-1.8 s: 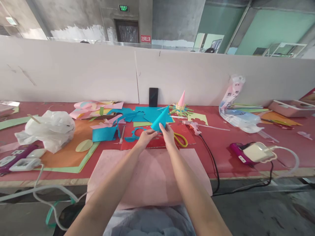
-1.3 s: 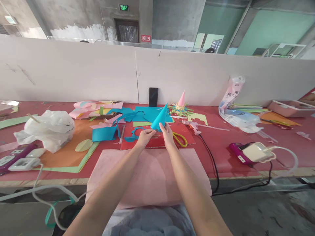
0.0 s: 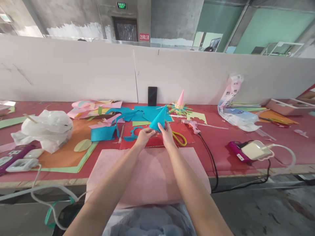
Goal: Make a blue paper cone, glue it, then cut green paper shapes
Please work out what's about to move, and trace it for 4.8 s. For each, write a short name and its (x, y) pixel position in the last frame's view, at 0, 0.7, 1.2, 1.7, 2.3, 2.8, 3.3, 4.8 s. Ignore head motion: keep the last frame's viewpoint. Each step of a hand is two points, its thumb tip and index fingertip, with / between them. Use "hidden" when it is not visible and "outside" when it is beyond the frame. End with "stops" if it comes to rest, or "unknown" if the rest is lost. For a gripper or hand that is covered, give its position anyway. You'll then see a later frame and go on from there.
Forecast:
left hand: (156, 131)/(156, 131) (156, 129)/(156, 128) (156, 129)/(156, 126) (154, 128)/(154, 128) (153, 127)/(154, 126) (154, 127)/(155, 125) (153, 128)/(156, 128) (154, 127)/(155, 128)
right hand: (160, 124)/(163, 119) (158, 125)/(160, 119) (158, 125)/(158, 122) (158, 124)/(158, 121) (156, 126)/(156, 122) (156, 126)/(156, 121) stops

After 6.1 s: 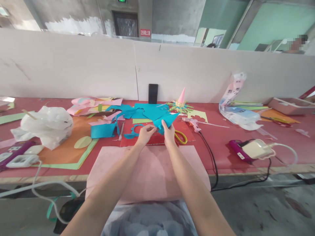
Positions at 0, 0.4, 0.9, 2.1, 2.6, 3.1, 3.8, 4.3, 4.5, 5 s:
blue paper cone: (165, 122) (164, 122) (164, 122) (152, 114) (160, 116) stops
left hand: (156, 128)/(157, 129) (156, 128)/(156, 129) (157, 128)/(158, 128) (149, 123)/(149, 124) (155, 127)/(156, 125) (155, 127)/(157, 125) (154, 127)/(155, 126) stops
right hand: (164, 122)/(165, 118) (163, 122)/(164, 119) (164, 121)/(164, 118) (152, 128)/(149, 128) (157, 124)/(156, 123) stops

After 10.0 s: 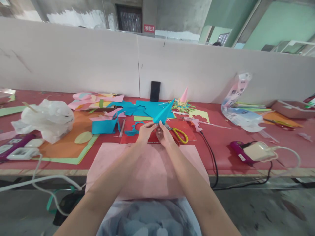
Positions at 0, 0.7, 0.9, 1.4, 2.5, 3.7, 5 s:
blue paper cone: (163, 115) (156, 112) (163, 118) (166, 120) (164, 120) (165, 119) (162, 119)
left hand: (157, 125)/(157, 123) (148, 119)/(148, 120) (155, 123)/(155, 125) (160, 128)/(159, 125) (160, 127)/(161, 128) (158, 125)/(158, 126) (158, 125)/(158, 124)
right hand: (160, 122)/(160, 123) (163, 120)/(159, 125) (167, 119)/(164, 120) (167, 119)/(166, 117) (166, 119)/(165, 117) (162, 121)/(166, 115) (160, 121)/(162, 116)

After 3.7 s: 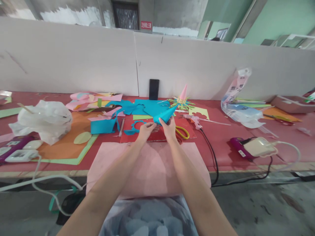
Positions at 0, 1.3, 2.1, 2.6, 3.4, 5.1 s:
right hand: (161, 119)/(165, 113) (159, 120)/(162, 114) (158, 120)/(160, 115) (156, 121)/(158, 114) (161, 119)/(163, 112) (161, 118)/(161, 114)

